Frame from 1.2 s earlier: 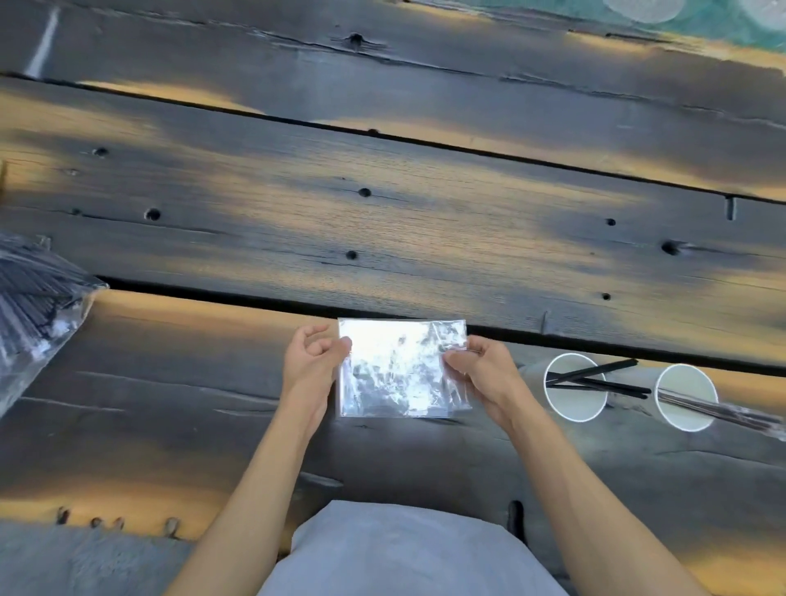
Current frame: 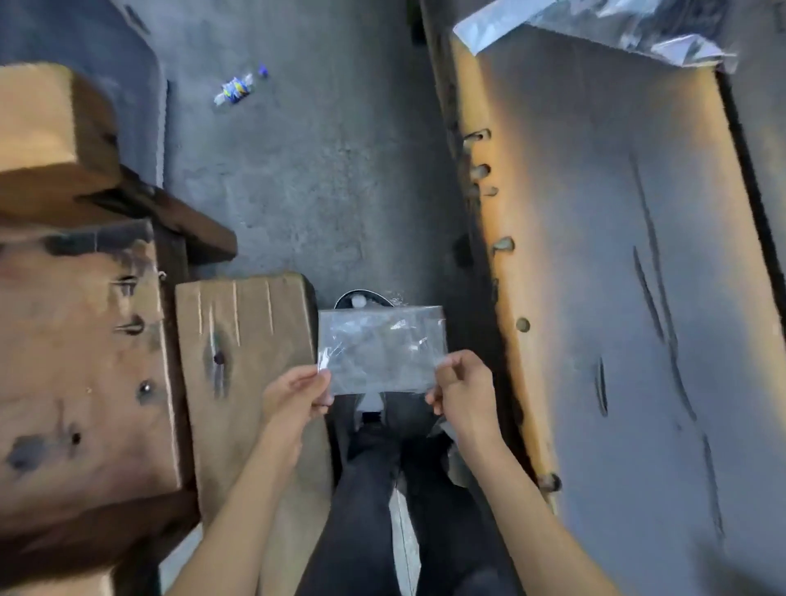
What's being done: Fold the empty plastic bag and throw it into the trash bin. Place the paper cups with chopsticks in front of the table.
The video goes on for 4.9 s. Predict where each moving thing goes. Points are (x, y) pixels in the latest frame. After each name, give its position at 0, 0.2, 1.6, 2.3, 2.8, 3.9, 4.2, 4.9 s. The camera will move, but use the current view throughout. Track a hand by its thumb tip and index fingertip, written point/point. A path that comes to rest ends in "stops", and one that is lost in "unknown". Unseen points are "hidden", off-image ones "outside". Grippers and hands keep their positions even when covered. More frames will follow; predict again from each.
folded clear plastic bag: (382, 350) (361, 346) (386, 338) hidden hidden hidden hidden hidden
left hand: (328, 375)/(324, 373) (311, 355)/(306, 353) (378, 316)/(360, 291) outside outside outside outside outside
right hand: (445, 366)/(440, 372) (414, 373)/(403, 367) (417, 319)/(427, 299) outside outside outside outside outside

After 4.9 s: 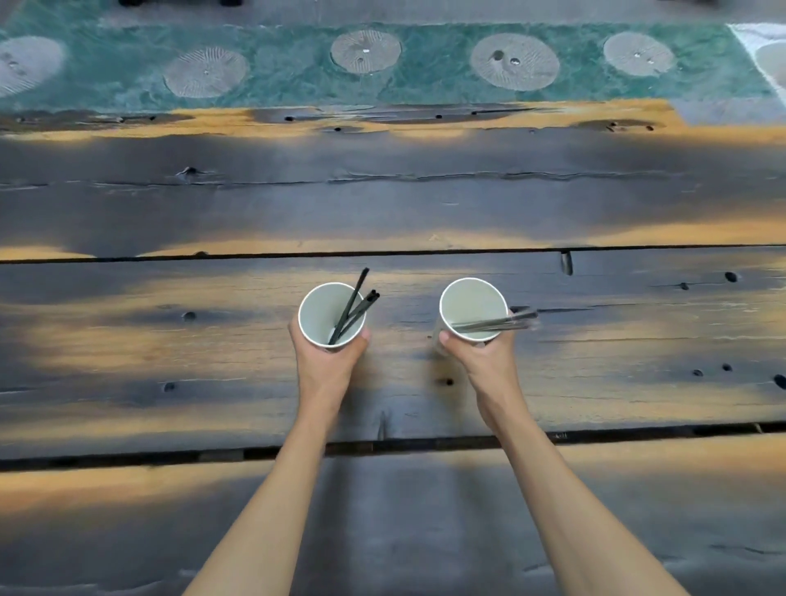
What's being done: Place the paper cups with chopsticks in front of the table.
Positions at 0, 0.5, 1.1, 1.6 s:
paper cup with black chopsticks: (333, 317) (340, 210) (336, 201) (335, 196)
paper cup with silver chopsticks: (473, 312) (449, 211) (445, 198) (443, 199)
left hand: (366, 335)/(321, 308) (366, 223)/(326, 198) (360, 211)/(320, 190) (354, 218)/(296, 194)
right hand: (440, 338)/(464, 313) (428, 226)/(456, 206) (424, 212)/(456, 194) (434, 224)/(474, 210)

